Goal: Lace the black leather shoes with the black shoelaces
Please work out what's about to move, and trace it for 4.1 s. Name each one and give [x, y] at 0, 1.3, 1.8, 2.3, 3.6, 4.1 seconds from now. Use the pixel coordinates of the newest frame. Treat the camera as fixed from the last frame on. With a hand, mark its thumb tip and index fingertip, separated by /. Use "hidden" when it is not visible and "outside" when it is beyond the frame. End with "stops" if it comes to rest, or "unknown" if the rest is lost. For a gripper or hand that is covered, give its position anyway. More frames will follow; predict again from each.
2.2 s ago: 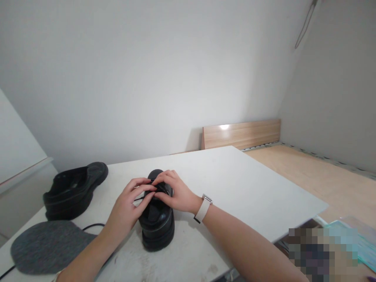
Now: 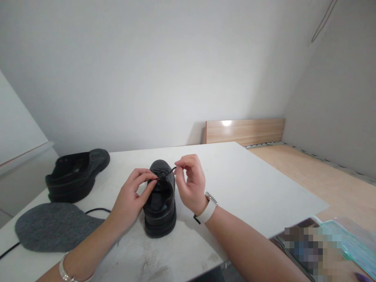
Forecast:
black shoelace: [164, 177] [156, 179] [154, 177] [157, 180] stops
left hand: [156, 181]/[158, 180] [150, 178]/[148, 178] [147, 176]/[142, 173] [144, 176]/[150, 183] [151, 177]/[151, 177] [149, 177]/[148, 177]
right hand: [180, 168]/[174, 168] [163, 176]/[163, 177] [162, 174]/[166, 171] [161, 178]/[162, 167] [166, 174]/[165, 174] [167, 172]/[168, 172]

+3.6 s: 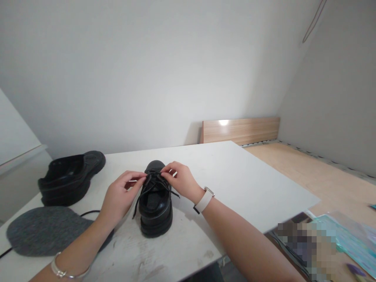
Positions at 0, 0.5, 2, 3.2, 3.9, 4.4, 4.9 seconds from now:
black shoelace: [153, 179] [152, 179] [153, 180] [152, 179] [147, 177] [143, 175] [144, 171]
left hand: [146, 177]/[146, 177] [144, 177]/[143, 178] [146, 177]/[148, 171] [146, 178]/[145, 179] [137, 174]/[136, 181] [136, 175]/[134, 172] [109, 165]/[114, 167]
right hand: [162, 174]/[161, 175] [162, 172]/[163, 172] [161, 173]/[160, 170] [163, 173]/[162, 174] [162, 174]/[165, 175] [167, 178]/[165, 175] [170, 165]/[169, 163]

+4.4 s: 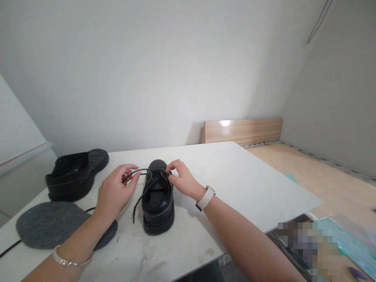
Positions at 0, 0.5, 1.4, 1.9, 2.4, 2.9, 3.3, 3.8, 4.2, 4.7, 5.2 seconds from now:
black leather shoe: [158, 200] [158, 200] [158, 200] [158, 202] [158, 204] [159, 208] [159, 207] stops
black shoelace: [146, 173] [147, 170] [157, 185] [156, 181] [158, 183] [155, 176] [159, 169] [145, 151] [108, 211] [78, 195] [98, 202]
left hand: [140, 173]/[137, 170] [114, 162]/[118, 165] [138, 188]/[149, 169] [145, 183]/[153, 172] [134, 181]/[151, 169] [151, 173]/[152, 173] [143, 181]/[140, 179] unknown
right hand: [169, 177]/[167, 174] [172, 164]/[172, 162] [172, 164]/[170, 162] [166, 171]/[164, 171] [170, 170]/[166, 171] [161, 172]/[160, 168] [181, 159]/[180, 158] [201, 144]/[195, 148] [178, 137]/[171, 137] [150, 181]/[123, 166] [161, 195]/[161, 176]

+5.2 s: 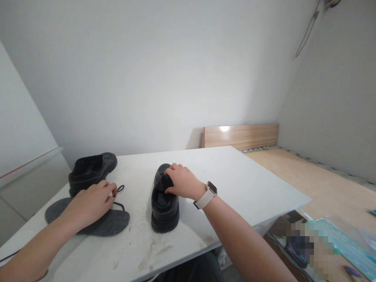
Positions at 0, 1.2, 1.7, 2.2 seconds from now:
black shoelace: [115, 196] [98, 206] stops
left hand: [113, 191]/[115, 193] [162, 182]/[168, 181] [164, 169]/[161, 176] [164, 168]/[162, 176]
right hand: [166, 192]/[166, 175] [161, 183]/[159, 183] unknown

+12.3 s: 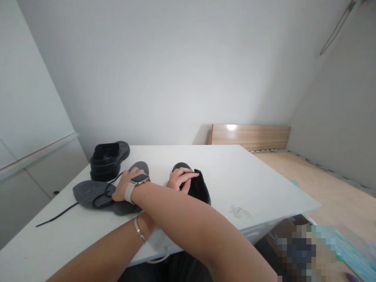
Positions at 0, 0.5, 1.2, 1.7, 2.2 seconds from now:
black leather shoe: [194, 186] [193, 184] [194, 183] [195, 198] [191, 177]
gray insole: hidden [139, 186] [114, 157] [123, 216] [154, 185]
left hand: [191, 179]/[200, 175] [191, 179]/[198, 173] [190, 178]/[198, 173] [191, 179]/[197, 172] [183, 175]/[190, 166]

